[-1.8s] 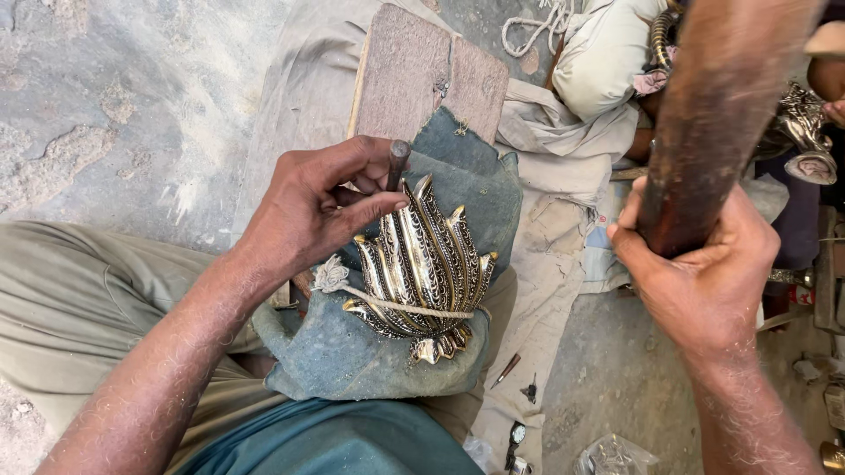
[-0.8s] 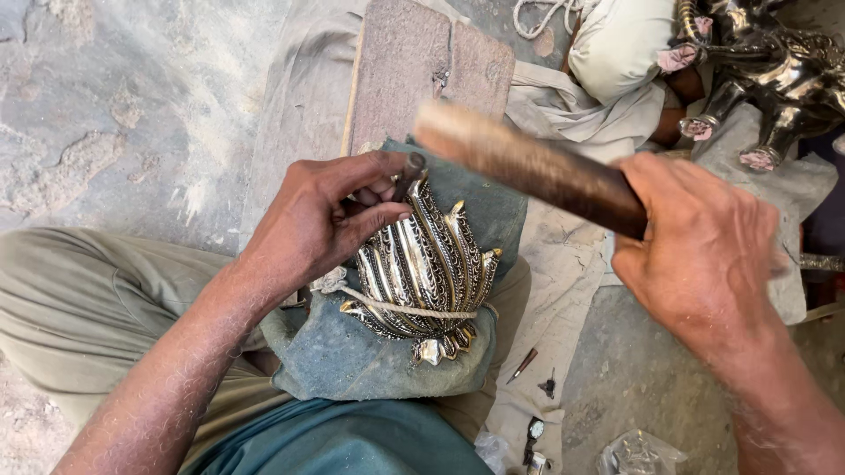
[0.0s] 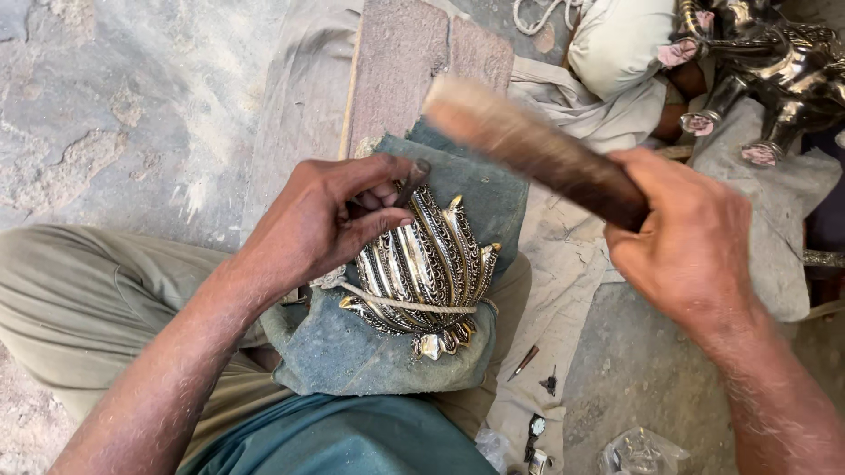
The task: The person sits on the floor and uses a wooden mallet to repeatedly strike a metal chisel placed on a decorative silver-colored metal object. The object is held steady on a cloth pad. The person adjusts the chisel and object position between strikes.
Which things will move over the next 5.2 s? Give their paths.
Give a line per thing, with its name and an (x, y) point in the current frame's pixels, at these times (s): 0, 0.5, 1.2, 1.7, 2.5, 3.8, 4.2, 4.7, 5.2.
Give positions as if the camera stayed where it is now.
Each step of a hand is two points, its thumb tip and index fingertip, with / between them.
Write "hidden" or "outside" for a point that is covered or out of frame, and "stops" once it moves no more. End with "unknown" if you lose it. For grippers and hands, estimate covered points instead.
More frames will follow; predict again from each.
wooden mallet stick: (544, 156) (688, 122) (689, 178) (461, 408) stops
metal chisel: (412, 182) (411, 182) (321, 196) hidden hidden (366, 244) (372, 259) (367, 263) (320, 264)
silver lotus-shaped ornament: (422, 268) (422, 268) (422, 268) (422, 268) (422, 268) (515, 218) (515, 231) (507, 234) (431, 252)
knotted holding rope: (396, 305) (396, 305) (396, 305) (396, 305) (390, 344) (401, 317) stops
left hand: (410, 223)/(421, 176) (412, 224)/(416, 174) (343, 224)/(328, 174) (365, 331)/(366, 292) (356, 357)/(338, 339) (421, 231)/(417, 197) (429, 248)/(427, 217) (424, 250)/(421, 226) (367, 264)/(367, 246)
right hand: (628, 212)/(623, 187) (627, 198)/(633, 170) (593, 246)/(607, 221) (504, 355)/(507, 332) (465, 270)/(477, 238) (538, 258)/(559, 219) (537, 267)/(560, 226) (533, 266)/(552, 225) (478, 272)/(484, 245)

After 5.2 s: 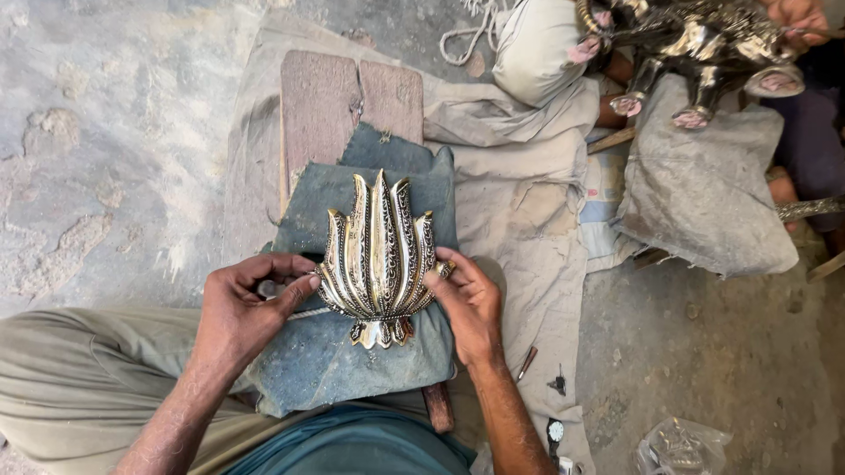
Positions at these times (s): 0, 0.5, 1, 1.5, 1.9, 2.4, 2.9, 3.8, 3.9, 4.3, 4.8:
wooden mallet stick: (438, 406) (438, 406) (438, 406) (468, 354) (465, 357) (464, 355) (517, 291) (537, 178) (569, 171) (579, 167) (535, 161)
metal chisel: (268, 288) (320, 255) (378, 218) hidden hidden hidden (395, 220) (415, 198) (413, 200) (415, 194) (405, 195)
silver lotus-shaped ornament: (379, 261) (378, 286) stops
left hand: (314, 282)/(313, 266) (354, 370)/(359, 325) (380, 246)/(385, 218) (392, 277)/(389, 271) (355, 386)/(359, 366) (340, 411)/(353, 376) (369, 235)/(389, 211) (404, 226)/(413, 191) (403, 227)/(413, 194) (408, 223)/(410, 193) (400, 227)/(405, 191)
right hand: (442, 277)/(447, 251) (483, 282)/(487, 264) (425, 296)/(424, 268) (444, 379)/(451, 357) (450, 381)/(455, 359) (450, 378)/(454, 356) (486, 343)/(498, 307) (530, 255)/(534, 226) (528, 254)/(532, 219) (542, 241)/(550, 210) (533, 241)/(533, 211)

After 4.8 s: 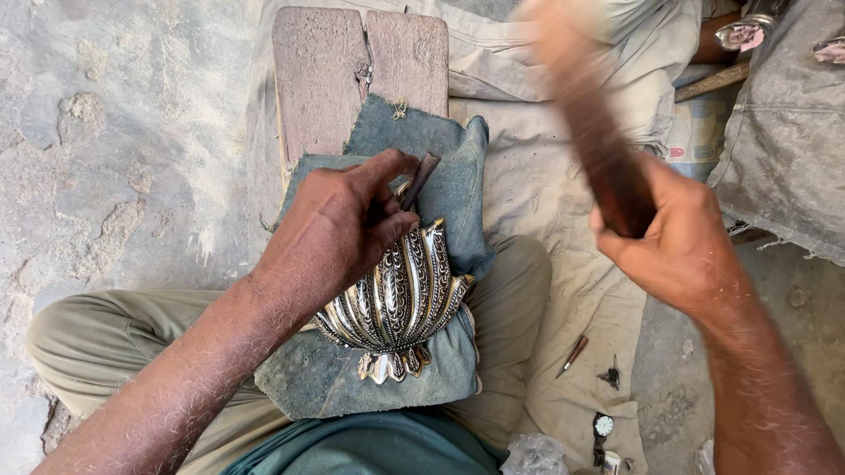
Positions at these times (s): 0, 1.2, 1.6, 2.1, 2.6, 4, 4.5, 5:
wooden mallet stick: (597, 132) (624, 146) (628, 133) (580, 305) (477, 435) stops
metal chisel: (417, 182) (411, 191) (409, 196) (250, 212) hidden (364, 382) (366, 392) (371, 411)
silver lotus-shaped ornament: (392, 293) (392, 293) (392, 293) (392, 293) (396, 310) (457, 273) (385, 268) (373, 308)
knotted holding rope: (304, 327) (304, 327) (304, 327) (304, 327) (304, 327) (304, 327) (400, 330) (396, 354)
left hand: (412, 223)/(416, 177) (410, 234)/(411, 183) (411, 238)/(402, 198) (282, 257)/(260, 223) (333, 353)/(331, 320) (357, 385)/(363, 345) (359, 400)/(358, 363) (359, 395)/(364, 359)
right hand: (592, 226)/(594, 187) (592, 218)/(598, 168) (607, 187)/(619, 130) (561, 336)/(583, 298) (490, 331)/(500, 285) (514, 295)/(515, 265) (434, 227)/(431, 189) (441, 233)/(442, 209)

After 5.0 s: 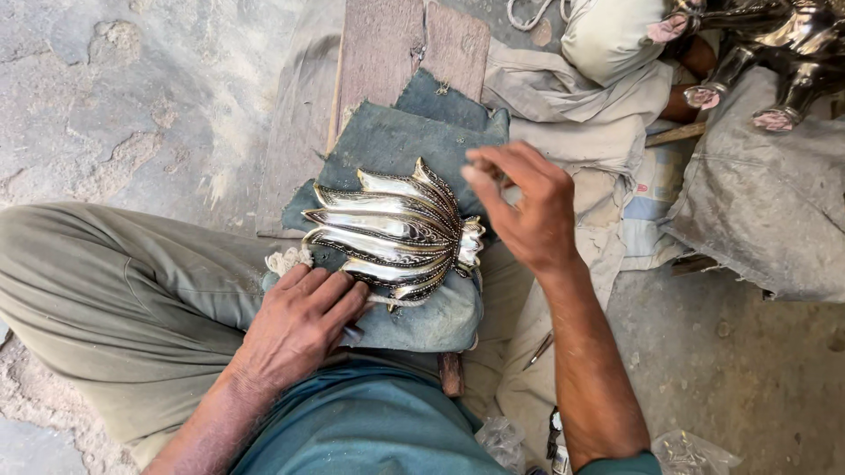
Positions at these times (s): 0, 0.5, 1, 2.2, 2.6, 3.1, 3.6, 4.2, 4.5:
wooden mallet stick: (450, 373) (450, 373) (450, 373) (450, 373) (450, 373) (450, 373) (450, 373) (500, 322) (538, 331)
metal chisel: (367, 331) (370, 348) (329, 298) (310, 119) (313, 203) (310, 210) (311, 186) (450, 188) (484, 215)
silver lotus-shaped ornament: (393, 235) (393, 235) (393, 235) (393, 235) (403, 224) (402, 247) (405, 242) (427, 256) (427, 256)
knotted holding rope: (385, 301) (397, 317) (395, 279) (393, 275) (406, 265) (414, 274) stops
left hand: (353, 321)/(367, 285) (381, 326)/(390, 294) (339, 283)/(344, 248) (341, 142)/(338, 124) (331, 202)/(322, 180) (335, 211)/(333, 184) (320, 202)/(324, 177) (439, 222)/(443, 204) (461, 243)/(497, 206)
right hand: (461, 181)/(465, 162) (411, 331)/(422, 305) (464, 263)/(486, 241) (475, 189)/(508, 150) (482, 258)/(482, 261) (468, 277)/(481, 279) (498, 292)/(496, 278) (510, 303)/(528, 278) (509, 351)/(523, 328)

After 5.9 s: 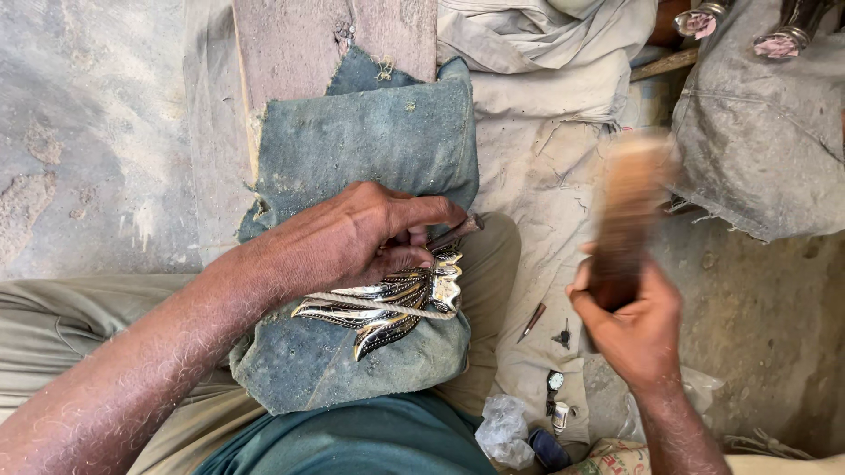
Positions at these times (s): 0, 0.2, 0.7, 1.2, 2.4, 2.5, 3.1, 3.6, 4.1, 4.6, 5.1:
wooden mallet stick: (623, 237) (572, 246) (606, 249) (613, 263) (645, 286) (637, 285) (631, 309) (698, 268) (584, 224) (600, 236) (569, 253)
metal chisel: (456, 234) (455, 235) (455, 244) (460, 251) (465, 232) (469, 232) (456, 219) (430, 205) (438, 236) stops
left hand: (433, 268)/(469, 221) (432, 270)/(471, 224) (430, 274)/(476, 234) (427, 281)/(482, 244) (435, 259)/(475, 218) (440, 258)/(480, 217) (436, 250)/(464, 217) (422, 247)/(428, 210) (423, 259)/(453, 217) (423, 263)/(454, 222) (419, 266)/(458, 222)
right hand: (580, 286)/(594, 261) (583, 298)/(589, 267) (573, 303)/(586, 272) (578, 306)/(591, 278) (556, 344)/(586, 299) (554, 343)/(583, 297) (559, 335)/(578, 308) (575, 324)/(606, 294) (560, 297)/(584, 270) (566, 304)/(589, 284) (567, 303)/(593, 283)

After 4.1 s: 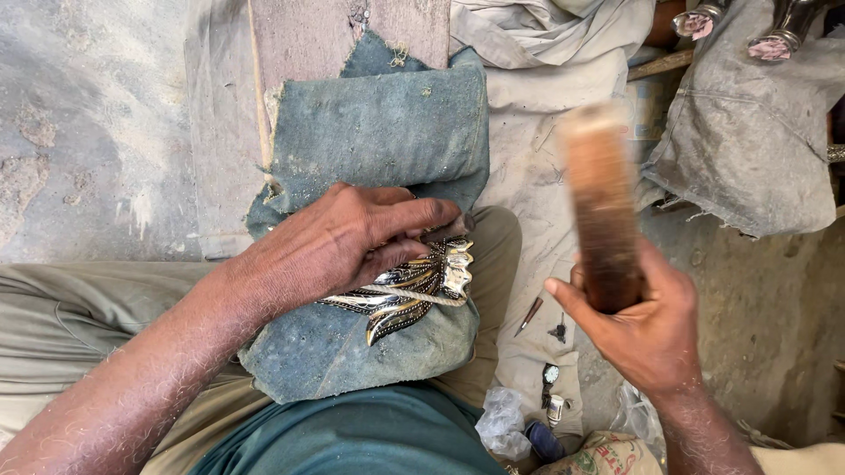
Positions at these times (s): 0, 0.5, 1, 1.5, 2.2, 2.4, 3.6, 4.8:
wooden mallet stick: (603, 218) (616, 231) (584, 248) (551, 260) (631, 225) (559, 247) (620, 280) (530, 266)
metal chisel: (446, 230) (452, 231) (449, 233) (445, 234) (449, 237) (453, 234) (460, 243) (432, 238)
left hand: (432, 253)/(461, 211) (430, 256)/(462, 216) (427, 259)/(466, 217) (430, 262)/(469, 219) (436, 266)/(482, 221) (429, 265)/(463, 229) (433, 272)/(478, 233) (419, 265)/(459, 229)
right hand: (558, 291)/(582, 265) (563, 298)/(586, 279) (563, 297)/(588, 278) (568, 293)/(584, 278) (555, 281)/(575, 272) (567, 300)/(588, 291) (578, 326)/(598, 317) (545, 326)/(568, 299)

